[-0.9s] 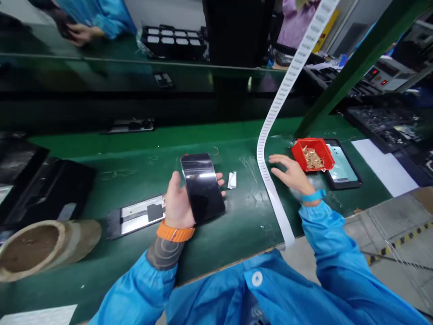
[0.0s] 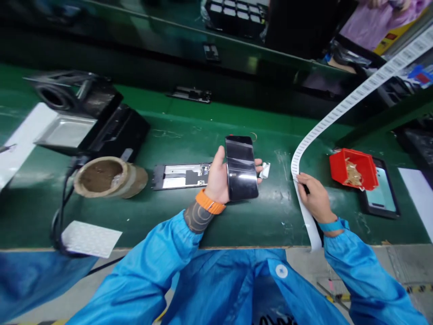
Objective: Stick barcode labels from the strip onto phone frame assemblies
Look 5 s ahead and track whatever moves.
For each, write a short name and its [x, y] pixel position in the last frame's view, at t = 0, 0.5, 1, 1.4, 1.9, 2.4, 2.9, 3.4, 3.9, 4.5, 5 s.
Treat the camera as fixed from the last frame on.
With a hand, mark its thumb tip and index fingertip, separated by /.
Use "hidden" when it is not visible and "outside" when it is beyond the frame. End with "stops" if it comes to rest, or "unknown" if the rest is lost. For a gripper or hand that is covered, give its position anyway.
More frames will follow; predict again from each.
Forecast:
black phone frame assembly: [242, 167] [238, 163] [239, 160] [240, 160] [248, 164] [254, 174] [260, 196] [241, 122] [223, 56] stops
long white barcode label strip: [325, 124] [293, 139] [293, 139] [293, 139] [293, 139] [293, 139] [293, 139] [293, 139] [293, 139] [346, 132] [315, 131]
left hand: [221, 147]/[254, 152] [214, 145]/[248, 148] [219, 144]/[248, 149] [220, 145]/[247, 152] [232, 144]/[236, 153] [244, 153]/[256, 156] [249, 163]/[243, 165] unknown
right hand: [299, 184]/[294, 180] [306, 183]/[306, 183] [238, 191]/[243, 197] [236, 191]/[243, 197] [244, 179]/[247, 167] [253, 172]/[251, 176] [279, 176]/[276, 182] [306, 163]/[302, 162] [313, 172]/[306, 167] [301, 188]/[295, 179] [302, 189]/[299, 185]

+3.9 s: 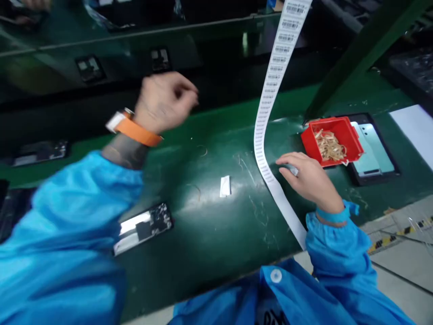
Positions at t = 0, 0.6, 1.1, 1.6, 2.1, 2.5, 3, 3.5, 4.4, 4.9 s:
black phone frame assembly: [141, 228] [141, 228] [141, 228] [141, 228] [141, 228] [141, 228] [141, 228] [141, 228] [186, 202] [177, 202]
long white barcode label strip: [264, 113] [268, 107] [260, 114] [255, 127] [248, 128] [247, 127] [242, 139] [215, 163] stops
left hand: [204, 107]/[212, 113] [275, 192]/[273, 170] [275, 191]/[270, 169] [274, 189]/[272, 171] [274, 191]/[269, 169] [276, 190]/[271, 169] [276, 191]/[270, 171] [237, 223]/[236, 191] [152, 191]/[189, 183] [138, 197]/[179, 182]
right hand: [281, 171]/[274, 167] [277, 190]/[269, 180] [278, 192]/[275, 186] [277, 194]/[274, 189] [277, 196]/[275, 190] [278, 195]/[276, 189] [277, 196]/[275, 191] [285, 192]/[285, 191] [189, 240]/[196, 237] [186, 244]/[187, 247]

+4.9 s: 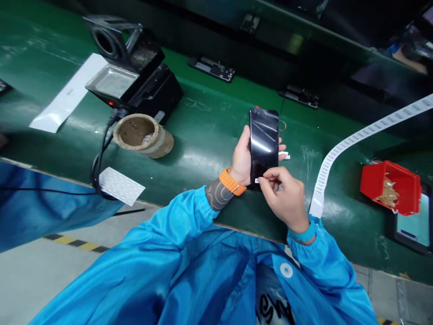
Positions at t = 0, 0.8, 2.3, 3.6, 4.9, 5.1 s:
black phone frame assembly: [264, 147] [266, 163] [257, 163] [264, 163] [264, 165] [263, 168]
small folded white paper: [285, 156] hidden [275, 157] [290, 157] [288, 160] [286, 164]
left hand: [246, 125]/[279, 134] [254, 125]/[285, 141] [258, 130]/[276, 145] [264, 144]/[283, 151] [266, 151]/[283, 158] [267, 151]/[282, 160]
right hand: [262, 178]/[263, 180] [268, 170]/[270, 166] [282, 155]/[279, 151] [300, 151]/[297, 164] [295, 158]/[294, 156] [296, 158]/[298, 149]

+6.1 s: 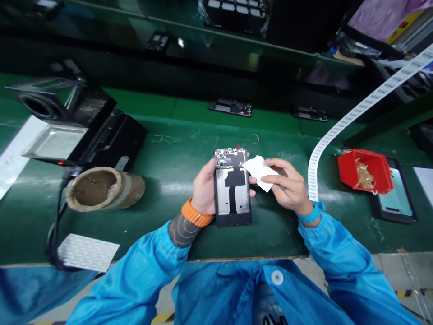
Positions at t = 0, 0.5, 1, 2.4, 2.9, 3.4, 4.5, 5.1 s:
black phone frame assembly: [232, 187] [225, 180] [230, 181] [180, 159] stops
black phone frame assembly: [311, 114] [311, 114] [311, 114] [311, 114] [311, 114] [306, 111] [253, 211] [253, 211]
long white barcode label strip: [342, 124] [342, 124] [342, 124] [342, 124] [342, 124] [342, 124] [337, 119] [328, 120]
left hand: [217, 157]/[249, 157] [215, 150]/[238, 147] [220, 155]/[245, 154] [179, 136]/[153, 129] unknown
right hand: [273, 181]/[260, 183] [271, 176]/[260, 174] [266, 178]/[264, 174] [317, 214]/[312, 198] [311, 209]/[313, 190] [311, 207]/[313, 189] [311, 189]/[308, 179] [308, 184]/[304, 179]

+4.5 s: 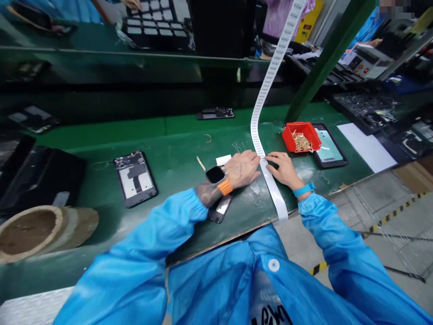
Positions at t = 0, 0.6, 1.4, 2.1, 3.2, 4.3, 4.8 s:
black phone frame assembly: [216, 114] [216, 114] [216, 114] [236, 112] [207, 136] [205, 142] [171, 68]
left hand: [258, 175]/[257, 162] [259, 168]/[261, 158] [260, 162]/[259, 159] [240, 119]/[234, 108] [194, 129]/[220, 132] [182, 127]/[185, 130] [187, 72]/[183, 72]
right hand: [267, 166]/[263, 159] [265, 163]/[261, 160] [263, 162]/[259, 162] [268, 153]/[263, 154] [215, 164]/[220, 163] [247, 147]/[247, 146] [261, 145]/[257, 143]

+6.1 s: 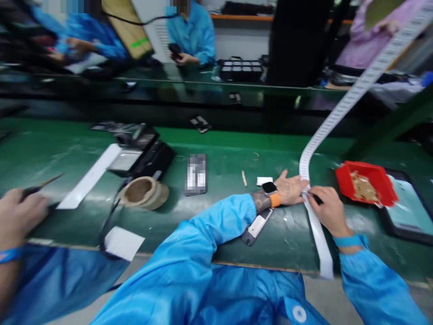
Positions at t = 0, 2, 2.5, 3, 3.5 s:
black phone frame assembly: [200, 124] [222, 119] [254, 132] [268, 155] [272, 154]
left hand: [304, 201]/[309, 187] [234, 117]/[223, 117] [242, 120]/[267, 125] [256, 145]/[281, 151] [259, 146]/[282, 153]
right hand: [307, 195]/[305, 194] [312, 184]/[308, 186] [308, 169]/[306, 170] [266, 177]/[269, 182] [264, 180]/[267, 186]

